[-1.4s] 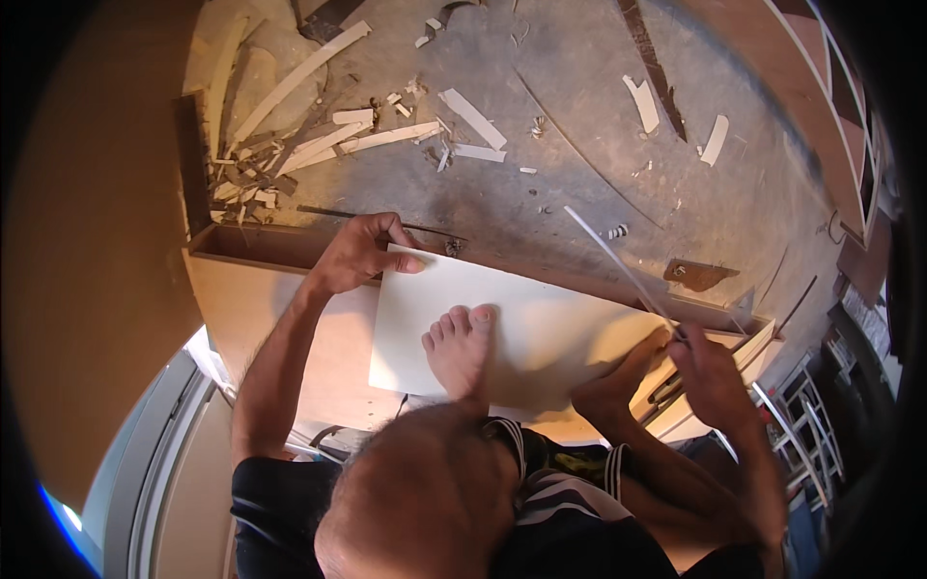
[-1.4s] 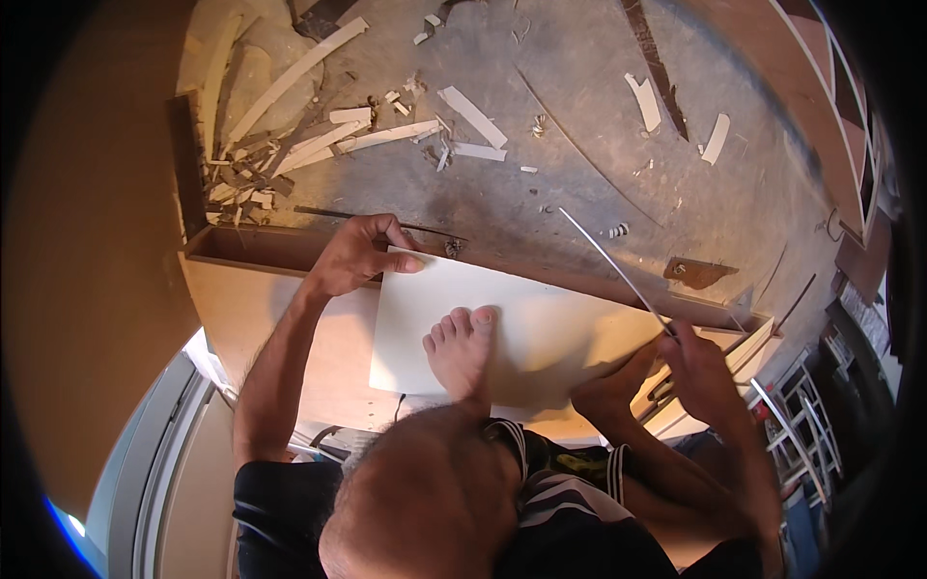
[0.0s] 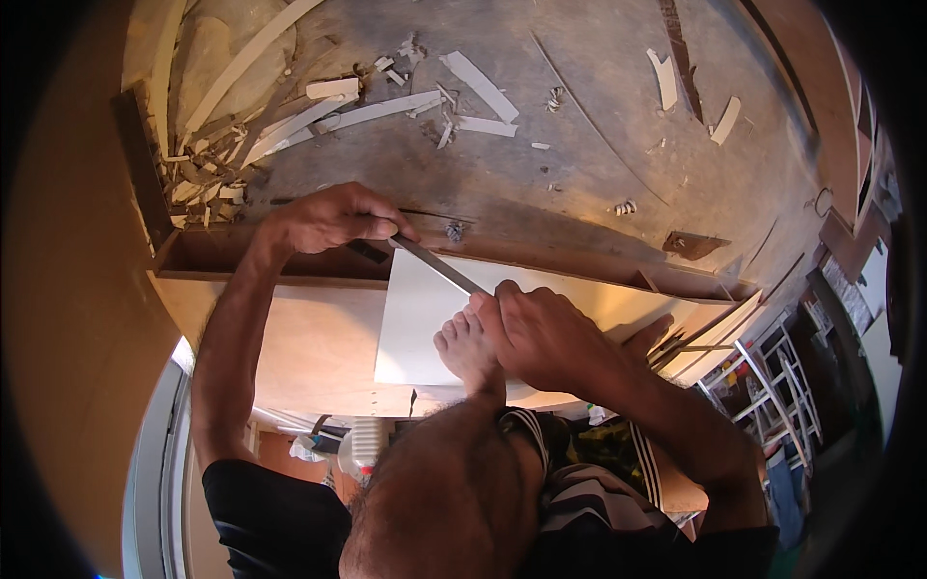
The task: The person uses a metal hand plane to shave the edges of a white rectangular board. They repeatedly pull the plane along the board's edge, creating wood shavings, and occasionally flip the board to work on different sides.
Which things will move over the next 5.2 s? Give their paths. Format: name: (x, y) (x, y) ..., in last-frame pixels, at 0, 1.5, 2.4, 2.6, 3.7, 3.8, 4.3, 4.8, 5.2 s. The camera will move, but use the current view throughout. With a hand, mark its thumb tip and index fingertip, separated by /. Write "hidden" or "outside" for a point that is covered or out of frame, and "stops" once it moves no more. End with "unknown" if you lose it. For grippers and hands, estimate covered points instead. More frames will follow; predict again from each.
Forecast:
long flat metal file: (440, 266) (489, 264) (513, 287) (512, 277) (542, 268) (543, 268) (567, 278) (547, 275) (559, 302)
left hand: (399, 240)/(409, 239) (431, 231)/(452, 230) (455, 255)/(478, 255) (453, 249)/(476, 249) (491, 247)/(512, 245) (492, 247)/(512, 244) (551, 227)/(551, 233) (599, 176)/(600, 178) (521, 276)/(537, 266)
right hand: (477, 331)/(497, 311) (517, 307)/(544, 314) (542, 318)/(569, 336) (542, 305)/(568, 322) (567, 300)/(587, 314) (569, 296)/(588, 308) (598, 319)/(608, 323) (604, 339)/(608, 338) (594, 341)/(607, 350)

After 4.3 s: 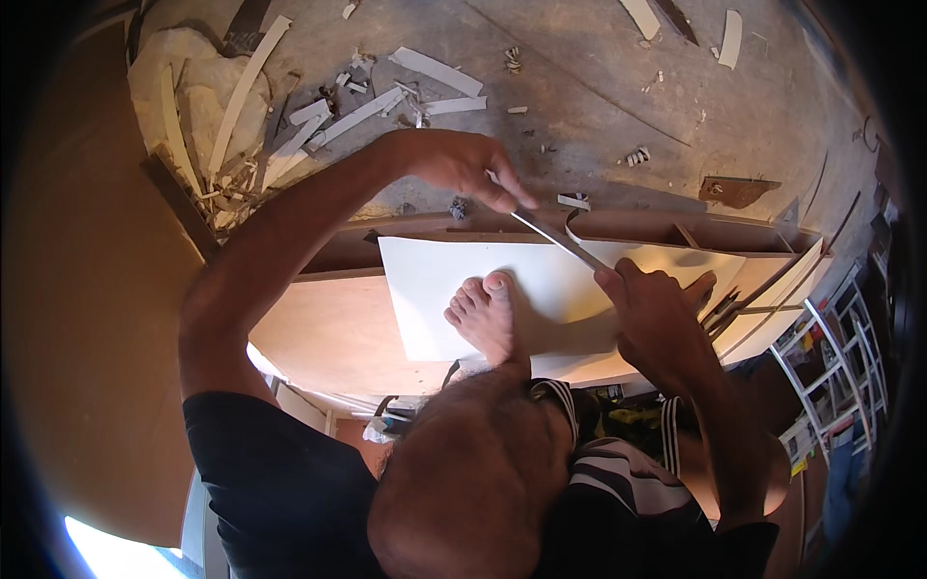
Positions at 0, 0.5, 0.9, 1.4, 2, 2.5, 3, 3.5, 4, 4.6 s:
long flat metal file: (559, 240) (546, 241) (559, 267) (565, 263) (592, 266) (596, 248) (608, 253) (623, 240) (652, 265) (672, 266)
left hand: (524, 191)/(540, 196) (541, 127)/(570, 128) (512, 245)/(536, 233) (506, 243)/(532, 232) (539, 241)/(561, 230) (541, 226)/(561, 222) (562, 229)/(577, 222) (575, 224)/(588, 219) (610, 239)/(612, 233) (631, 241)/(625, 238)
right hand: (598, 281)/(621, 285) (616, 303)/(626, 301) (601, 306)/(626, 316) (599, 298)/(629, 311) (622, 298)/(648, 310) (627, 282)/(648, 292) (641, 287)/(663, 291) (651, 268)/(672, 280) (680, 291)/(698, 298) (698, 293)/(712, 302)

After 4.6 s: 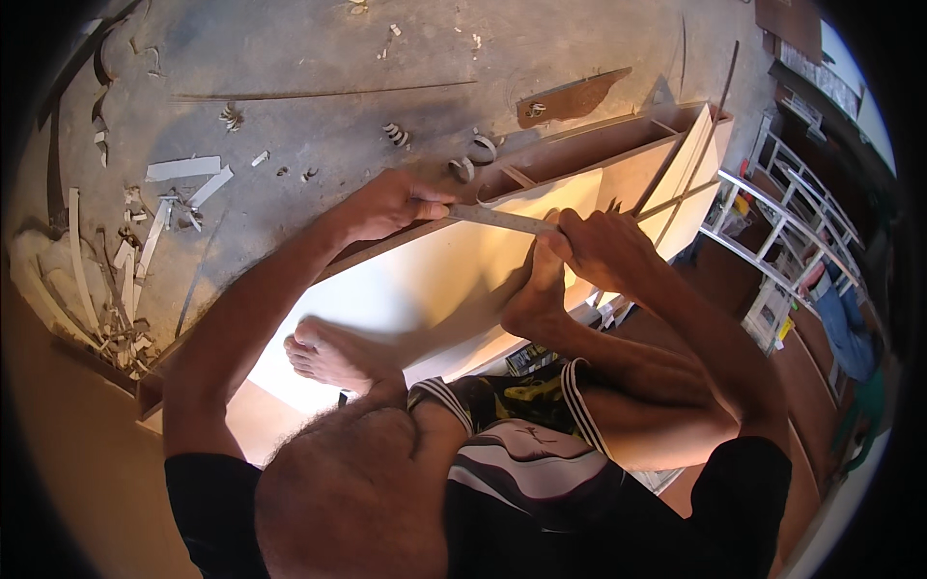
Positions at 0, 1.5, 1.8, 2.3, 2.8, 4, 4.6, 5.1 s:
long flat metal file: (504, 220) (531, 183) (560, 197) (583, 197) (575, 185) (577, 188) (575, 182) (568, 183)
left hand: (444, 216)/(444, 213) (477, 183)/(480, 174) (508, 189)/(514, 180) (528, 185)/(532, 178) (522, 178)/(524, 171) (524, 179)/(525, 172) (524, 176)/(523, 169) (519, 173)/(519, 166)
right hand: (544, 238)/(574, 236) (574, 198)/(596, 202) (601, 211)/(624, 221) (621, 210)/(641, 219) (615, 197)/(635, 206) (617, 202)/(632, 208) (615, 193)/(634, 200) (612, 190)/(628, 196)

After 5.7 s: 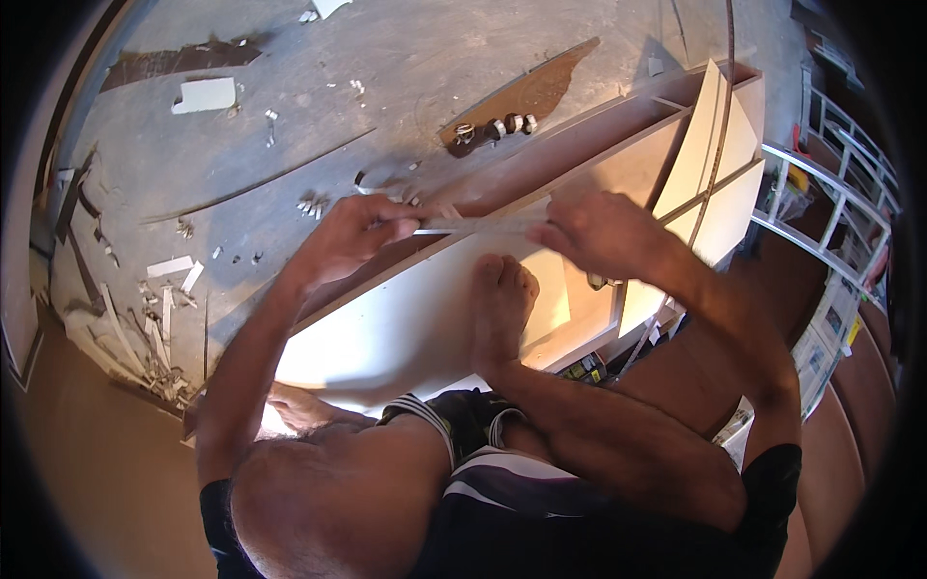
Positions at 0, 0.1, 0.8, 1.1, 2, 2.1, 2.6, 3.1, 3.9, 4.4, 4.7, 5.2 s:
long flat metal file: (481, 224) (450, 257) (449, 181) (255, 331) (242, 401) (240, 397) (235, 401) (233, 401) (228, 398) (226, 388) (224, 398) (224, 398)
left hand: (414, 230)/(420, 218) (390, 260)/(398, 249) (379, 198)/(381, 181) (221, 404)/(206, 368) (232, 449)/(217, 437) (229, 443)/(216, 433) (212, 433)/(207, 442) (211, 435)/(206, 440) (209, 433)/(205, 439) (205, 422)/(201, 428) (206, 434)/(202, 439) (207, 433)/(202, 439)
right hand: (532, 235)/(568, 232) (508, 264)/(546, 253) (520, 183)/(548, 166) (313, 297)/(361, 243) (243, 353)/(269, 341) (244, 350)/(269, 337) (245, 350)/(270, 335) (242, 351)/(266, 336) (235, 350)/(260, 335) (240, 345)/(255, 335) (235, 355)/(253, 345) (229, 355)/(255, 342)

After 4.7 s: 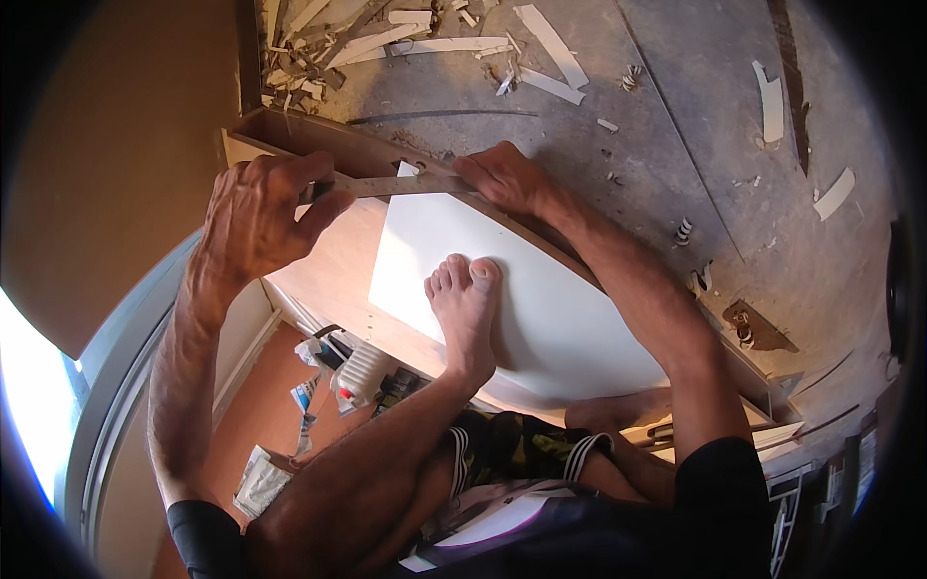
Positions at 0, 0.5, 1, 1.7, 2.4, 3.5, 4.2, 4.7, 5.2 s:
long flat metal file: (400, 185) (402, 187) (411, 115) hidden (700, 194) (586, 177) (690, 196) (656, 222) (671, 185)
white rectangular board: (529, 311) (529, 311) (529, 311) (529, 311) (529, 311) (529, 311) (529, 311) (529, 311) (565, 281)
left hand: (342, 195)/(319, 188) (348, 198)/(322, 189) (309, 106)/(288, 70) (407, 77)/(384, 46) (497, 130)/(478, 126) (280, 249)/(235, 208) (479, 332)/(487, 329) (509, 351)/(524, 346) (530, 344)/(540, 342)
right hand: (458, 169)/(471, 181) (458, 164)/(477, 182) (472, 113)/(489, 138) (787, 448)/(788, 420) (683, 268)/(679, 258) (598, 257)/(622, 229) (685, 290)/(728, 279) (662, 309)/(712, 305) (630, 262)/(685, 239)

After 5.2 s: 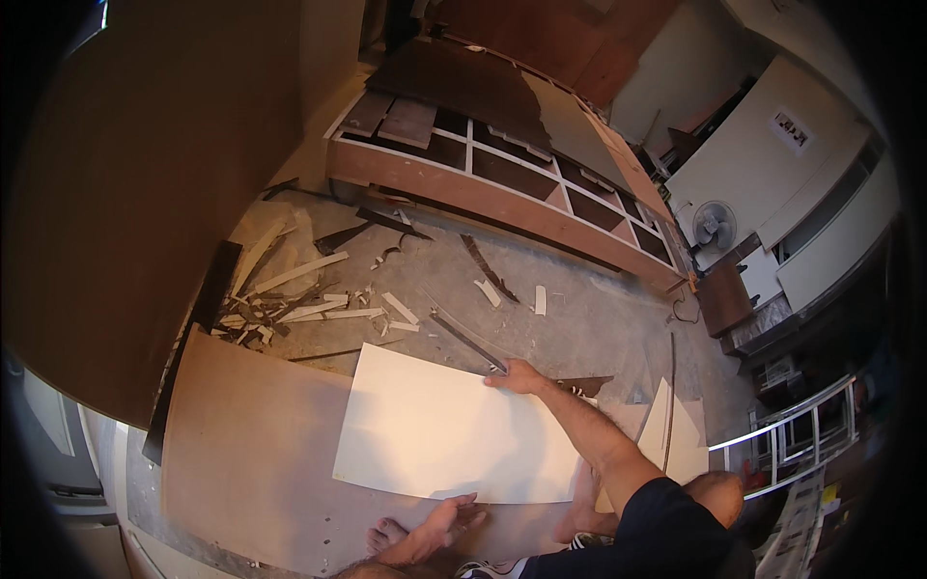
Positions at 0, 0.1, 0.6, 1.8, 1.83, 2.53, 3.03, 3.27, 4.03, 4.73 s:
long flat metal file: (469, 342) (469, 343) (460, 300) (561, 379) (557, 382) (577, 416) (582, 446) (589, 452) (596, 336) (463, 347)
white rectangular board: (456, 433) (461, 432) (470, 410) (503, 430) (500, 433) (512, 452) (522, 468) (524, 469) (511, 453) (511, 453)
left hand: (469, 495)/(475, 500) (470, 491)/(475, 498) (461, 473)/(457, 471) (458, 453)/(437, 464) (458, 456)/(437, 466) (483, 485)/(461, 483) (492, 507)/(470, 504) (491, 507)/(467, 502) (481, 380)/(470, 379) (416, 391)/(411, 366)
right hand: (479, 384)/(494, 369) (480, 384)/(494, 369) (477, 348)/(498, 344) (551, 415)/(559, 426) (550, 418)/(558, 429) (568, 451)/(577, 463) (576, 479)/(591, 479) (579, 482)/(593, 471) (635, 368)/(653, 372) (500, 384)/(504, 371)

